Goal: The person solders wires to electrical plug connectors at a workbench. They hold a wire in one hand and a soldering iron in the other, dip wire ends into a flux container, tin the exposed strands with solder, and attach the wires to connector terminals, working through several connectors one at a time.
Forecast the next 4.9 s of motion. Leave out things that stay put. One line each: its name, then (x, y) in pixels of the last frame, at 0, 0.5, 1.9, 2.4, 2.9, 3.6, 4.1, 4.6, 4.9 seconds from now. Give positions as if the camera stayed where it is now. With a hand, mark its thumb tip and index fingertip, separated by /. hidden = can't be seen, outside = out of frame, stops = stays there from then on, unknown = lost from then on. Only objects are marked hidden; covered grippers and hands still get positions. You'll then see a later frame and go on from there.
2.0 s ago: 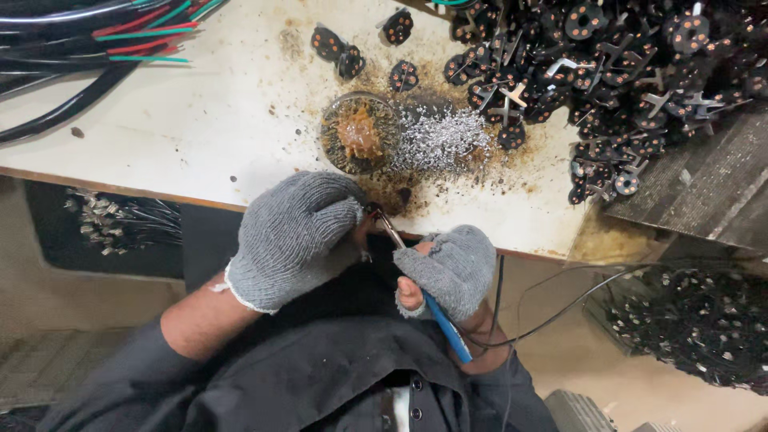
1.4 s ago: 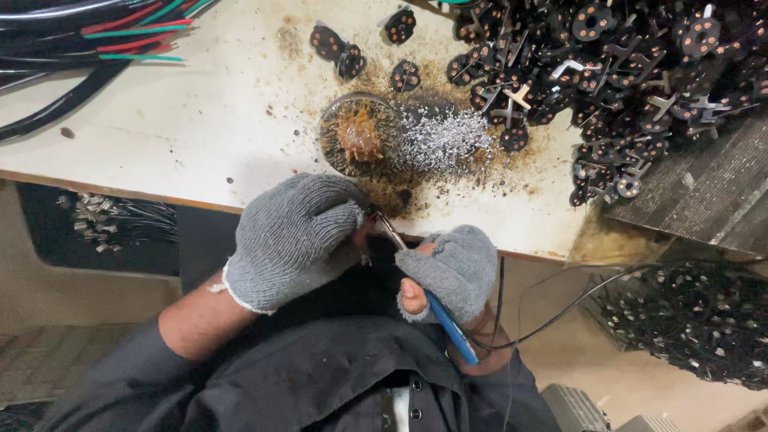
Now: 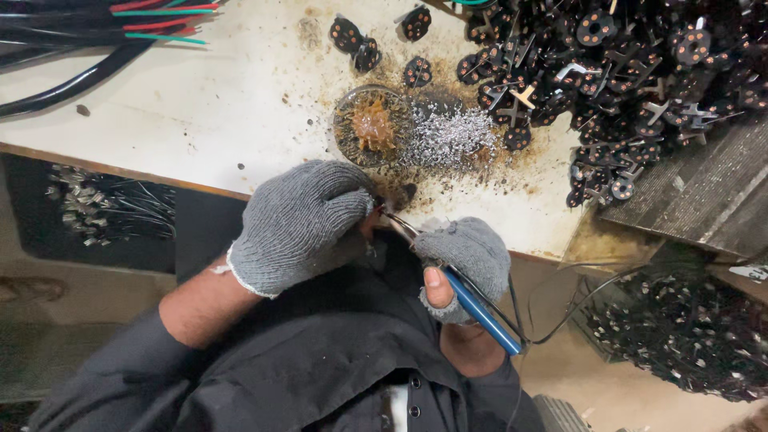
blue-handled soldering iron: (451, 278) (432, 286) (583, 185) (509, 244) (490, 242) (433, 269) (438, 245) (428, 249) (486, 264)
round black plug connector: (517, 137) (517, 137) (516, 141) (451, 194) (432, 208) (394, 243) (420, 204) (407, 198) (427, 202)
right hand: (425, 273)/(424, 249) (401, 272)/(404, 256) (518, 153)/(601, 150) (445, 205)/(490, 207) (441, 216)/(455, 214) (397, 242)/(402, 236) (421, 223)/(420, 208) (401, 211)/(408, 221) (436, 224)/(487, 247)

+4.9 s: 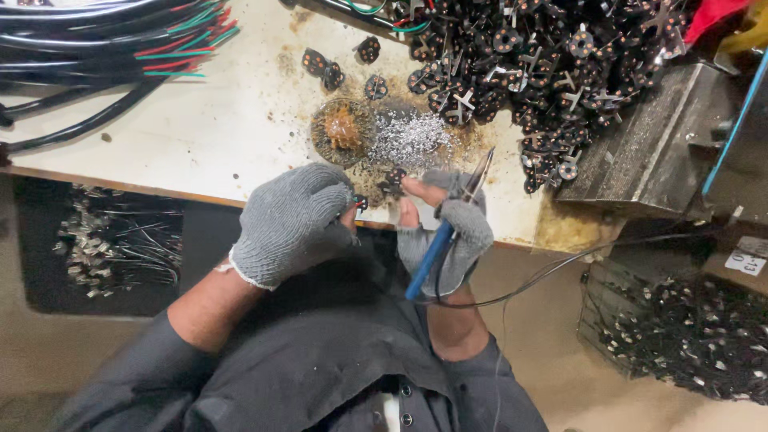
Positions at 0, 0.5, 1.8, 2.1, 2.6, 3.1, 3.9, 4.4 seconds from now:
blue-handled soldering iron: (449, 226) (409, 235) (420, 208) (418, 216) (435, 217) (433, 223) (442, 222) (440, 238)
black cable with red, green and black wire ends: (106, 115) (106, 115) (106, 115) (153, 109) (314, 234) (351, 230) (337, 224) (334, 226)
round black plug connector: (394, 180) (396, 175) (392, 177) (381, 187) (373, 195) stops
left hand: (353, 210)/(345, 204) (349, 216)/(343, 202) (272, 184)/(269, 180) (158, 125)/(131, 114) (301, 235)/(298, 238) (368, 245)/(360, 204) (357, 231)/(350, 219) (362, 237)/(351, 220)
right hand: (404, 199)/(446, 208) (374, 214)/(371, 203) (405, 193)/(396, 192) (372, 195)/(392, 183) (372, 228)/(425, 196) (368, 222)/(397, 200) (383, 223)/(421, 198) (376, 224)/(388, 224)

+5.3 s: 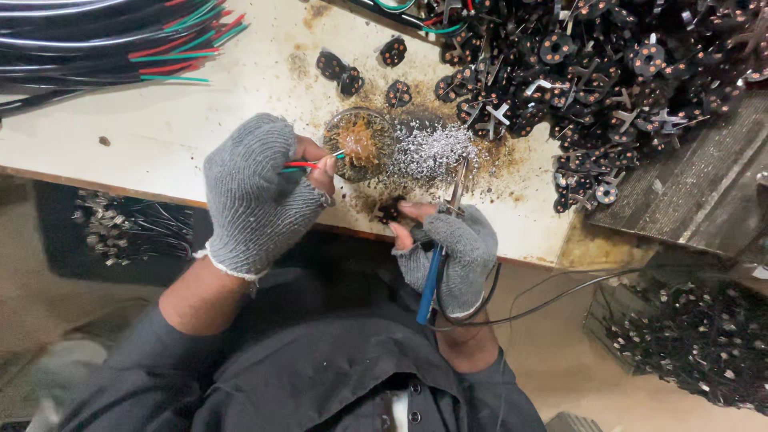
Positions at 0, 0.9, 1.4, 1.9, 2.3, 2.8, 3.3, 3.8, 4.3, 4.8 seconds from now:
blue-handled soldering iron: (442, 245) (434, 270) (432, 294) (416, 291) (421, 291) (429, 294) (425, 294) (419, 294) (430, 293) (436, 294)
black cable with red, green and black wire ends: (284, 167) (342, 243) (350, 233) stops
round black plug connector: (390, 212) (370, 221) stops
left hand: (333, 162)/(316, 170) (353, 256)/(346, 237) (361, 251)/(347, 226) stops
right hand: (393, 222)/(412, 215) (401, 291)/(423, 240) (404, 274)/(411, 264) (391, 286)/(393, 267) (395, 287)/(399, 266) (404, 286)/(411, 264) (396, 284)/(403, 265) (390, 285)/(394, 267) (407, 282)/(413, 268) (410, 280)/(417, 265)

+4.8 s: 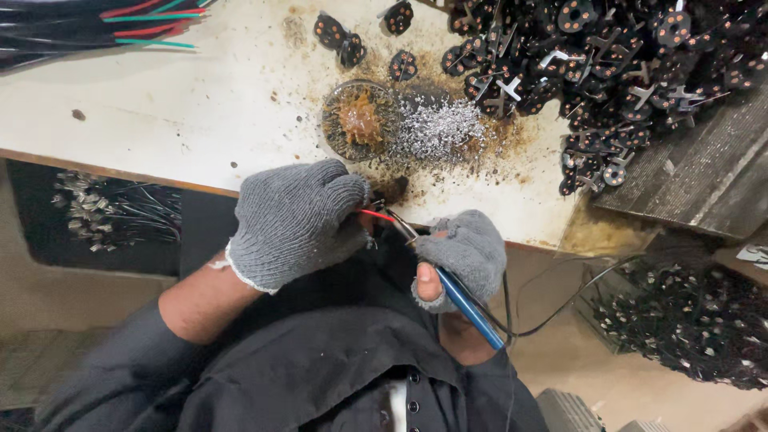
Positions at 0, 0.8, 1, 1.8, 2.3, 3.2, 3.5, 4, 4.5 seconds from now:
blue-handled soldering iron: (443, 277) (457, 230) (447, 237) (460, 236) (458, 234) (450, 238) (453, 238) (460, 247) (490, 217)
black cable with red, green and black wire ends: (355, 211) (356, 211) (356, 211) (357, 217) (370, 229) (355, 223) (352, 230) (337, 244) (266, 132)
round black plug connector: (377, 202) (378, 202) (377, 203) (377, 209) (381, 215) (379, 187) (386, 189) (377, 185) (306, 46)
left hand: (364, 227)/(353, 204) (363, 228)/(350, 204) (362, 229)/(351, 203) (368, 230)/(355, 202) (359, 237)/(357, 227) (369, 231)/(359, 222) (362, 242)/(355, 229) (375, 250)/(358, 242) (329, 128)/(303, 128)
right hand: (416, 262)/(423, 247) (405, 229)/(435, 203) (398, 224)/(409, 207) (400, 222)/(456, 217) (396, 237)/(460, 223) (381, 237)/(445, 223) (389, 230)/(450, 221) (393, 248)/(456, 227) (427, 199)/(498, 196)

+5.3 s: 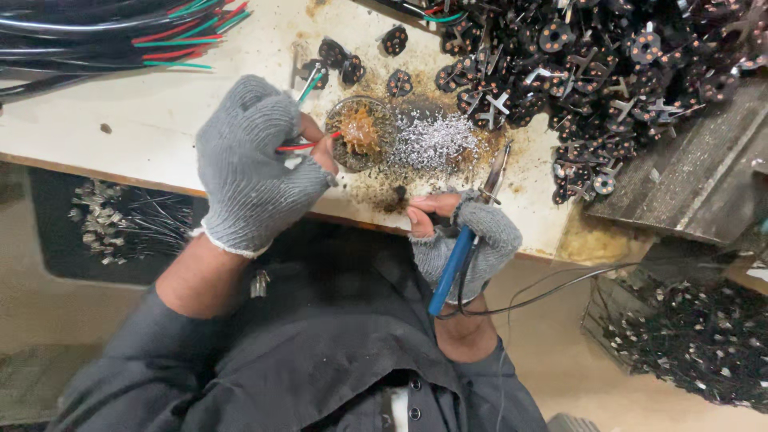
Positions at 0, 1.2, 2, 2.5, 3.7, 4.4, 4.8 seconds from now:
blue-handled soldering iron: (468, 232) (420, 238) (418, 240) (422, 280) stops
black cable with red, green and black wire ends: (278, 149) (339, 217) stops
round black plug connector: (314, 74) (370, 204) stops
left hand: (328, 144)/(305, 147) (357, 235)/(344, 212) (362, 226)/(344, 215) (361, 220)/(343, 212) (359, 225)/(346, 208) stops
right hand: (411, 212)/(471, 214) (375, 219)/(389, 210) (375, 227)/(380, 208) (393, 273)/(398, 250) (399, 267)/(402, 249) stops

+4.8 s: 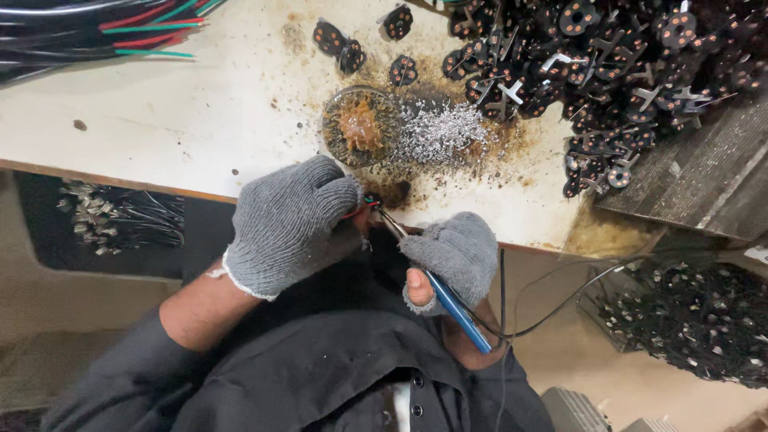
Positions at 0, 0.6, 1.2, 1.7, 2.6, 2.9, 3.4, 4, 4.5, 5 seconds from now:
blue-handled soldering iron: (433, 281) (431, 285) (433, 281) (445, 245) (441, 241) (427, 249) (429, 242) (495, 279) (578, 223) (609, 120)
black cable with red, green and black wire ends: (344, 216) (343, 217) (345, 216) (345, 215) (342, 218) (346, 219) (287, 256) (444, 227) hidden hidden
left hand: (363, 222)/(350, 206) (362, 221)/(349, 205) (363, 221)/(350, 206) (360, 225)/(347, 208) (360, 226)/(345, 213) (365, 221)/(352, 211) (287, 272)/(282, 241) (463, 204)/(494, 145) (380, 253)/(365, 238) (379, 250)/(371, 228)
right hand: (406, 270)/(407, 249) (404, 272)/(409, 256) (405, 271)/(411, 250) (416, 240)/(419, 242) (393, 224)/(430, 209) (386, 226)/(389, 217) (388, 228)/(399, 220) (442, 264)/(445, 244) (519, 183)/(582, 183) (553, 90)/(634, 76)

